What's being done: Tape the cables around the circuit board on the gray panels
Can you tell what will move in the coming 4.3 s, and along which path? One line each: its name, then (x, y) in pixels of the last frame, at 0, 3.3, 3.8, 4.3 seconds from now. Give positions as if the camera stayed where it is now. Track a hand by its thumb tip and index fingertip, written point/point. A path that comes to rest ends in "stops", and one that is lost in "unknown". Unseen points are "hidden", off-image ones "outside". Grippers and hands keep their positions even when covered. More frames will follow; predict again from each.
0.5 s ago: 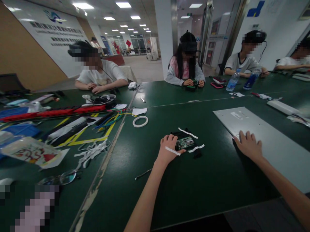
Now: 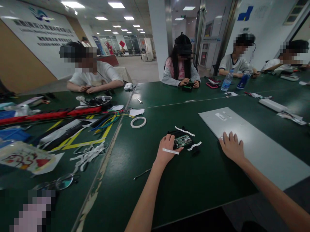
gray rectangular panel: (249, 143) (217, 162) (215, 159) (209, 155)
circuit board in black frame with gray cables: (183, 141) (210, 147) stops
white tape strip: (170, 151) (172, 133) (170, 136) (166, 141)
left hand: (181, 148)/(176, 139) (180, 129)/(178, 124) (177, 131)/(173, 126) (171, 136)/(166, 135)

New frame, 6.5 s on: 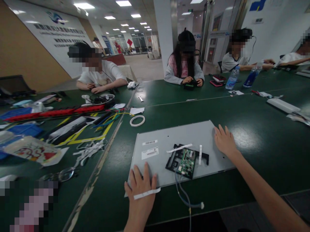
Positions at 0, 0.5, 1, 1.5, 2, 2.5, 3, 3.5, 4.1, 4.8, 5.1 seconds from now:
circuit board in black frame with gray cables: (183, 161) (183, 161) (183, 161) (183, 159) (183, 151) (183, 145) stops
white tape strip: (147, 193) (146, 187) (144, 187) (179, 189) (170, 166) (167, 148) (167, 149) (166, 153) stops
white tape strip: (201, 155) (201, 155) (201, 155) (201, 155) (201, 155) (201, 155) (201, 155) (201, 155) (196, 148) (197, 143) (198, 139)
left hand: (152, 176)/(146, 165) (153, 172)/(147, 159) (151, 170)/(145, 160) (186, 178)/(179, 158) (180, 167)/(179, 147) (175, 157)/(180, 143) (177, 156)/(181, 143) (176, 155)/(182, 141) stops
right hand: (217, 135)/(216, 128) (218, 136)/(217, 130) (218, 137)/(217, 130) (217, 137)/(217, 130) (218, 137)/(217, 130) (218, 136)/(217, 130) (218, 136)/(217, 130) (204, 143)/(204, 147) (203, 145)/(203, 143) (204, 141)/(203, 140) (206, 139)/(205, 137)

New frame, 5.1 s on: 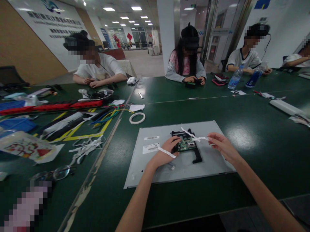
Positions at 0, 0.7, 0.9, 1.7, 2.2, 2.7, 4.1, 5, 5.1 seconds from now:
white tape strip: (167, 152) (164, 155) (171, 161) (171, 160) (171, 160) (168, 161) (172, 165) (185, 159) (185, 160)
white tape strip: (201, 139) (197, 146) (195, 150) (193, 151) (192, 151) (193, 151) (195, 151) stops
left hand: (177, 153)/(183, 140) (177, 143)/(180, 139) (179, 152)/(183, 144) (178, 153)/(183, 145) (177, 154)/(183, 145) (173, 155)/(178, 140) (186, 151)/(185, 148) (192, 152)/(193, 154) (192, 152)/(193, 155)
right hand: (209, 139)/(208, 137) (206, 145)/(203, 143) (204, 149)/(202, 147) (202, 152)/(200, 149) (202, 151)/(200, 150) (202, 152)/(200, 150) (204, 151)/(201, 149) (202, 150)/(201, 151) (202, 150)/(201, 151)

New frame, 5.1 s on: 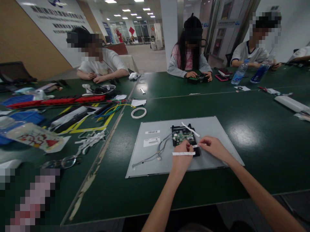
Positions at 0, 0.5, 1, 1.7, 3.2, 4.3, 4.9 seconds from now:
white tape strip: (184, 153) (185, 155) (188, 155) (185, 158) (181, 137) (182, 137) (185, 131)
left hand: (190, 146)/(191, 149) (191, 146)/(190, 148) (191, 148)/(190, 147) (185, 151)/(185, 147) (183, 132)/(184, 124) (185, 133)/(187, 126) (187, 128)/(186, 128)
right hand: (200, 145)/(200, 146) (199, 144)/(200, 147) (199, 145)/(200, 147) (207, 140)/(205, 138) (194, 133)/(194, 131) (196, 136)/(197, 133) (197, 137)/(198, 134)

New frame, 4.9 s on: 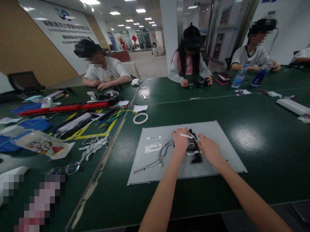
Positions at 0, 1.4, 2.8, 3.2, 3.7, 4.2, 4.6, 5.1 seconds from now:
white tape strip: (186, 136) (196, 129) (163, 153) stops
left hand: (188, 133)/(188, 133) (179, 131)/(180, 129) (163, 148)/(165, 146) (164, 153)/(166, 150) (164, 157)/(167, 151) (163, 156)/(166, 152) (161, 153)/(161, 154) (160, 153)/(159, 148)
right hand: (199, 142)/(200, 139) (205, 131)/(204, 136) (192, 146)/(191, 148) (173, 165)/(171, 164) (170, 170)/(164, 165) stops

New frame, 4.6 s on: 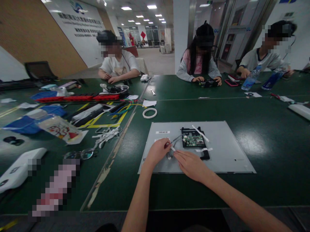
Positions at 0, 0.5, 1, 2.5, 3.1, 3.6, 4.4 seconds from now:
left hand: (170, 145)/(170, 147) (169, 145)/(169, 140) (170, 145)/(168, 146) (172, 144)/(170, 145) (165, 140)/(168, 139) (163, 135)/(167, 133) (152, 123)/(156, 123)
right hand: (180, 163)/(173, 155) (180, 163)/(173, 155) (180, 163)/(173, 155) (186, 166)/(180, 160) (189, 167)/(183, 154) (181, 181)/(175, 163) (180, 168)/(176, 150)

